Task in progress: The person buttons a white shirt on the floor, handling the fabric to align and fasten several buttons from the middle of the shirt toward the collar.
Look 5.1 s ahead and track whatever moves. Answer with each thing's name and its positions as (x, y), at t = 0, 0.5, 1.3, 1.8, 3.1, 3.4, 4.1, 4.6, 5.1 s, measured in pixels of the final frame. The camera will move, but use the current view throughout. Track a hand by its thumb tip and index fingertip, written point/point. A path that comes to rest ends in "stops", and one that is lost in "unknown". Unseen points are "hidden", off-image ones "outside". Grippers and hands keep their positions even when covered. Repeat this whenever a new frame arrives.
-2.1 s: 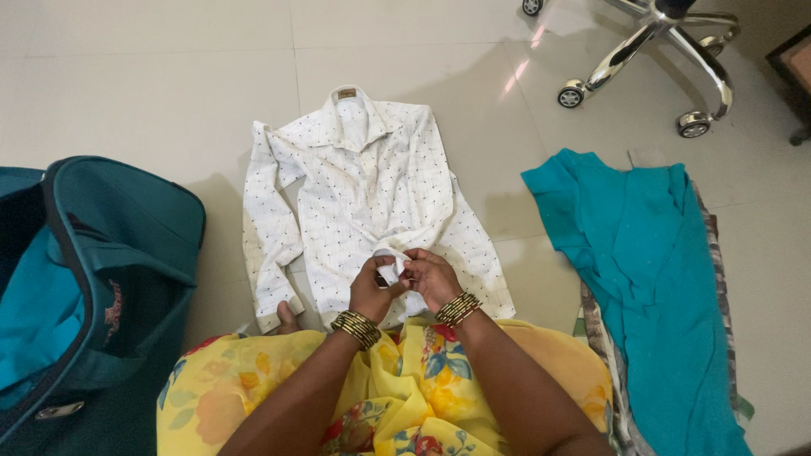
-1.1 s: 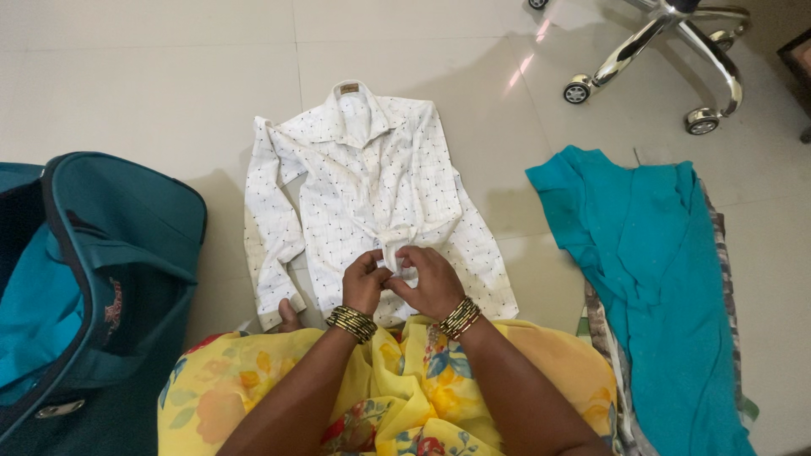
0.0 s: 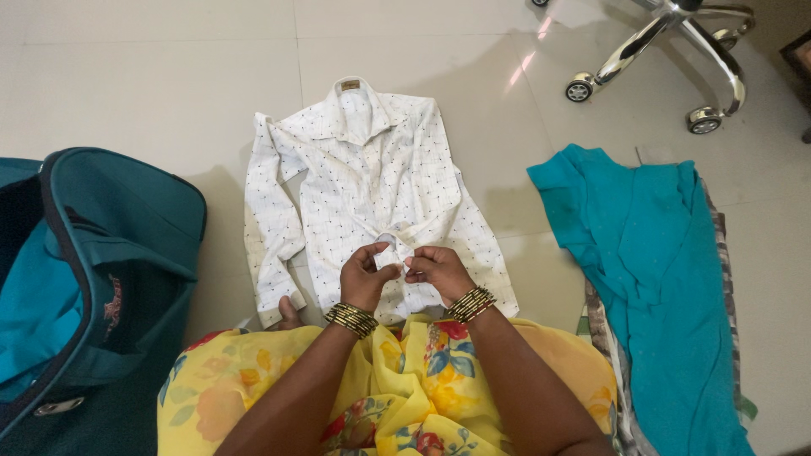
left hand: (397, 268)/(386, 248) (395, 266)/(386, 248) (397, 268)/(391, 249) (392, 269)/(391, 249) (386, 265)/(376, 263) (387, 265)/(379, 260) (389, 267)/(374, 254) (397, 272)/(387, 256) (393, 266)/(379, 253)
right hand: (408, 259)/(407, 263) (411, 258)/(408, 263) (412, 262)/(407, 264) (403, 269)/(407, 269) (392, 277)/(398, 271) (394, 277)/(400, 269) (400, 272)/(402, 266) stops

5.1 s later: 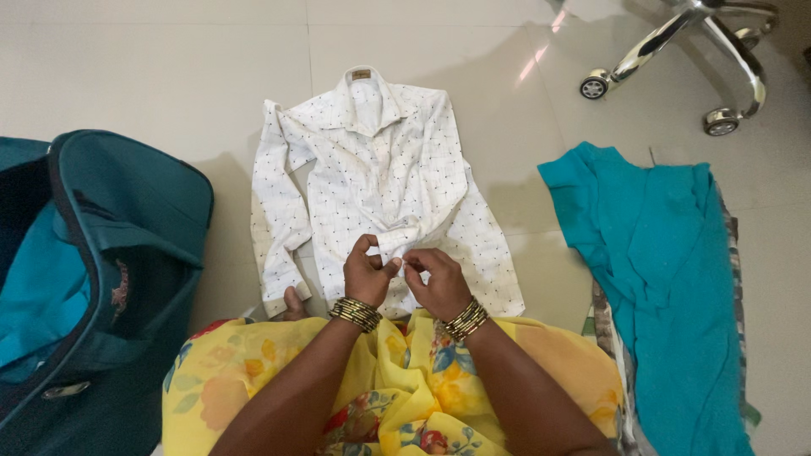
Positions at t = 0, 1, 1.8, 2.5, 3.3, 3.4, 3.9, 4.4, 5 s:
white patterned long-sleeve shirt: (385, 195) (371, 203) (371, 202) (374, 205) (389, 196) (387, 196) stops
left hand: (398, 260)/(384, 246) (408, 254)/(396, 244) (378, 231)/(368, 223) (392, 245)/(396, 236) (394, 250)/(392, 238) (398, 259)/(393, 245) (399, 262)/(383, 252) (403, 269)/(389, 239) (402, 263)/(386, 235)
right hand: (408, 267)/(409, 255) (438, 247)/(436, 234) (315, 257)/(319, 248) (414, 268)/(415, 247) (442, 246)/(450, 232) (442, 245)/(454, 228) (414, 263)/(423, 236) (417, 259)/(425, 236) (424, 251)/(435, 226)

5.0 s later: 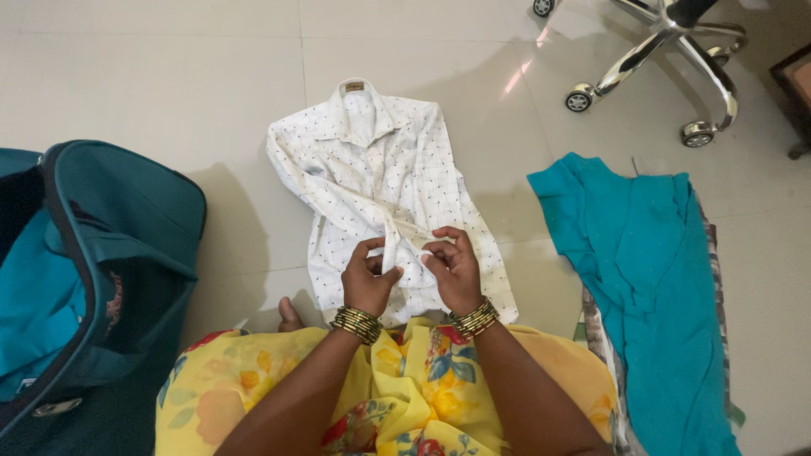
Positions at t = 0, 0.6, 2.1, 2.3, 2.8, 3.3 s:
right hand: (423, 258)/(434, 234) (416, 266)/(421, 243) (413, 274)/(418, 242) (408, 277)/(417, 243) (400, 277)/(416, 243) (394, 282)/(415, 242)

